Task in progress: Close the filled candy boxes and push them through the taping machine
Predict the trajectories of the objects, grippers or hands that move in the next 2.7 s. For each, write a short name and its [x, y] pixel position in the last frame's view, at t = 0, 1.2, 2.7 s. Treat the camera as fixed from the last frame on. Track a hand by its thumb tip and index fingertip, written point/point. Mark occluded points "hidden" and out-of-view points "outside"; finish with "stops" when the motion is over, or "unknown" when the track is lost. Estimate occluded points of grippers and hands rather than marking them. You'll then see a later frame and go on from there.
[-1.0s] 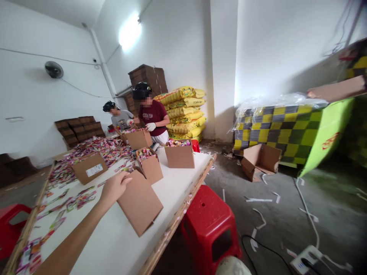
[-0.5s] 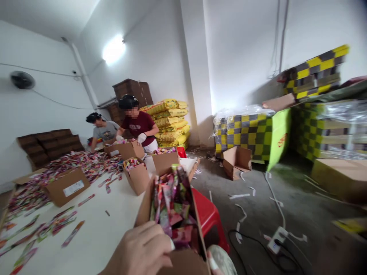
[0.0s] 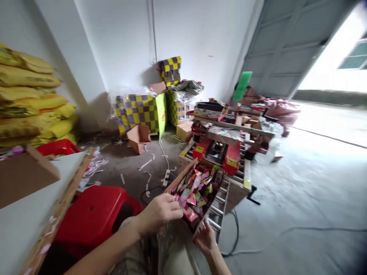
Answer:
cardboard candy box: [196, 195] [195, 201] [205, 204]
left hand: [174, 212]/[176, 219] [199, 200]/[202, 194] [205, 185]/[204, 174]

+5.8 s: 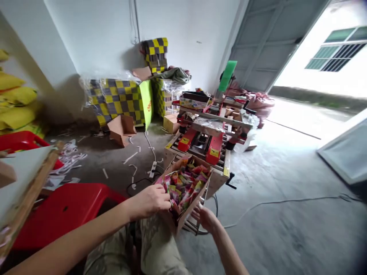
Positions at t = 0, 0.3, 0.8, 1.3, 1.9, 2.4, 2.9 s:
left hand: [166, 203]/[165, 207] [174, 211]/[177, 199] [191, 198]/[188, 183] [194, 192]/[194, 178] [196, 198]/[195, 185] [185, 173]/[195, 179] [176, 165]/[180, 161]
right hand: [199, 201]/[195, 204] [223, 174]/[220, 174] [194, 183]/[193, 183] [207, 198]/[197, 188] [200, 184]/[196, 172] [182, 184]/[189, 172] [185, 184]/[186, 168]

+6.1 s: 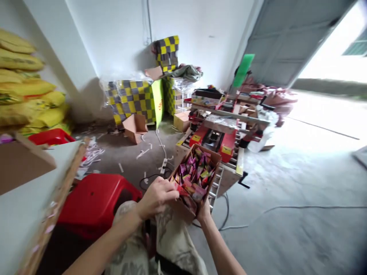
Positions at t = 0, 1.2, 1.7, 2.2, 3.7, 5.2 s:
cardboard candy box: [194, 180] [199, 192] [199, 187] [200, 188] [200, 187] hidden
left hand: [171, 196]/[177, 199] [203, 185]/[206, 178] [203, 189]/[207, 175] [192, 159]/[195, 157] [200, 170]/[202, 164] [92, 210]/[80, 198]
right hand: [197, 188]/[183, 191] [201, 164]/[202, 168] [214, 176]/[219, 166] [205, 180]/[210, 170] [210, 179]/[211, 170] unknown

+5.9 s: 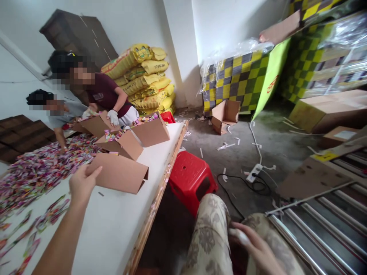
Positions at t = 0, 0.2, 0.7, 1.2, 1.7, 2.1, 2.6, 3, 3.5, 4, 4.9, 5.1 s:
cardboard candy box: [118, 172] [122, 208] [293, 267] hidden outside outside outside outside outside outside outside outside
left hand: [103, 167]/[98, 168] [94, 196]/[90, 194] outside outside outside outside unknown

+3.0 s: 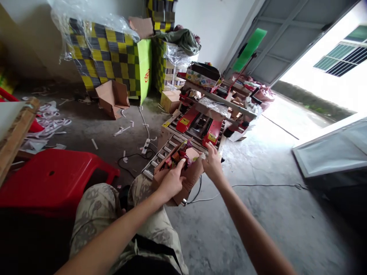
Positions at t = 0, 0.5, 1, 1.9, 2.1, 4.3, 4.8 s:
cardboard candy box: [178, 173] [181, 167] [182, 170] [185, 170] [183, 171] hidden hidden
left hand: [183, 176]/[186, 159] [176, 142]/[174, 133] unknown
right hand: [198, 153]/[201, 144] [188, 161]/[190, 148] [179, 167]/[174, 166] [170, 195]/[186, 168] [164, 204]/[184, 169] unknown

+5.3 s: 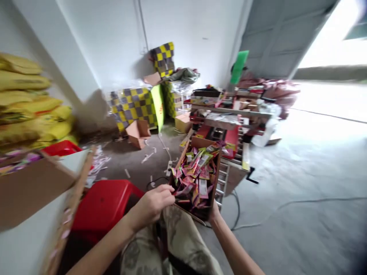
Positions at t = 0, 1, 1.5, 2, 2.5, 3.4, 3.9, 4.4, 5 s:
cardboard candy box: [197, 179] [213, 178] [206, 179] [209, 181] [212, 187] [214, 185] [207, 180] [208, 181] [212, 181]
left hand: [166, 201]/[173, 207] [213, 198]/[209, 187] [200, 193]/[194, 176] [222, 188]/[218, 171] [221, 187]/[213, 173] [216, 178]/[216, 168] [211, 168]/[213, 158] unknown
right hand: [206, 187]/[195, 194] [237, 159]/[239, 159] [214, 170]/[211, 167] [224, 158]/[223, 156] [215, 167]/[215, 169] [236, 170]/[238, 160] [215, 167]/[222, 161] [212, 167]/[220, 159] [213, 165]/[214, 155]

